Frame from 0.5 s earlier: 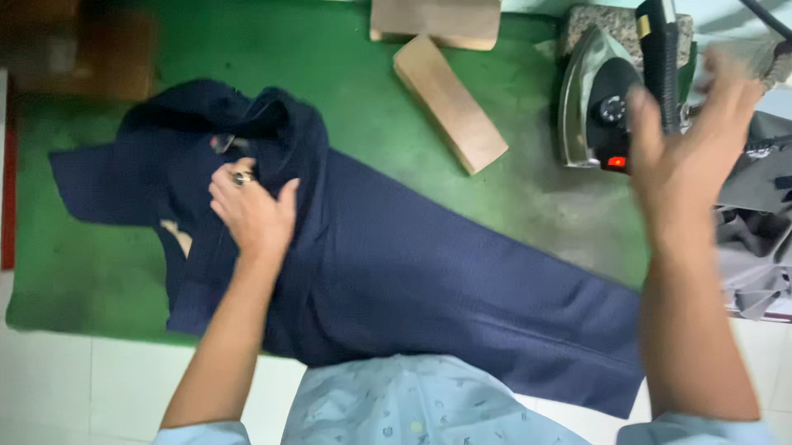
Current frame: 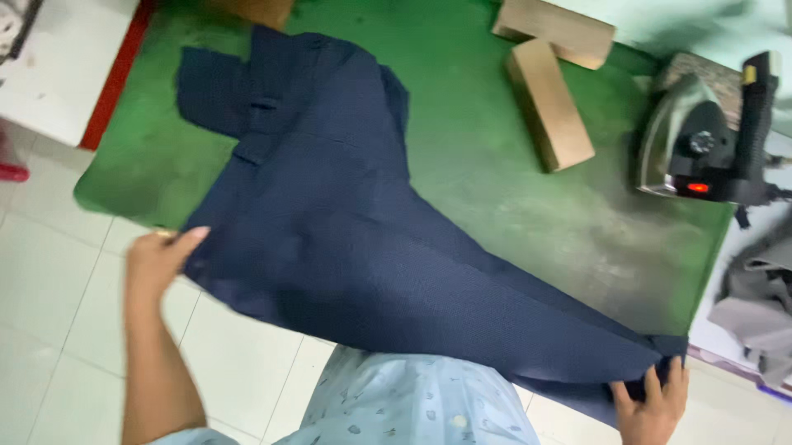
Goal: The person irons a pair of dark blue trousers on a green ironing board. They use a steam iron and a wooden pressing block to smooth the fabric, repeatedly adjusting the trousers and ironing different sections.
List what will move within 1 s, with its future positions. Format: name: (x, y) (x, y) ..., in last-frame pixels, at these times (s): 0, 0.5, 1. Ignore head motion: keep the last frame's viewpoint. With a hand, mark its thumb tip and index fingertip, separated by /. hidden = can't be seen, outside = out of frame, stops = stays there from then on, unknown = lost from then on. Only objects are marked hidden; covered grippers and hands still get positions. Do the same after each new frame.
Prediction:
dark blue trousers: (365, 241) (358, 251) (420, 170)
left hand: (203, 233)/(178, 266) (126, 275)/(112, 267) (258, 13)/(269, 8)
right hand: (615, 376)/(652, 362) (708, 379)/(709, 365) (708, 337)/(730, 336)

